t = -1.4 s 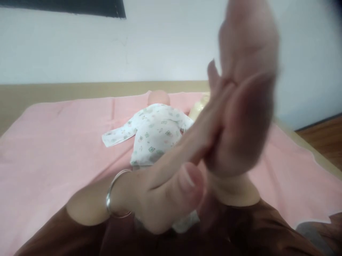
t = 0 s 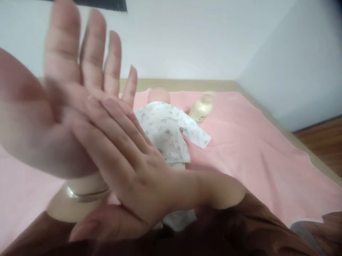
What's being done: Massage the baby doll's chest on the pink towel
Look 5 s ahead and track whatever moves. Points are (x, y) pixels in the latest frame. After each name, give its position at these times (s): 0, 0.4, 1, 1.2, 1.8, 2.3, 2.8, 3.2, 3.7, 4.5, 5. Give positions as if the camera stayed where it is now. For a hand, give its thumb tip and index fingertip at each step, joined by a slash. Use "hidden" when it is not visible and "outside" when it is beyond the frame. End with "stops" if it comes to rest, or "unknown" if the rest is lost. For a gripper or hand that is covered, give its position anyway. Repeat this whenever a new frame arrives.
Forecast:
right hand: (69, 217)/(68, 124) (143, 112)/(115, 70) (154, 114)/(149, 104) (156, 111)/(151, 106) (159, 118)/(162, 107) (159, 117)/(163, 106) (160, 117)/(165, 106) (155, 123)/(153, 112) (159, 117)/(166, 107) (156, 121)/(159, 109) (156, 122)/(159, 109)

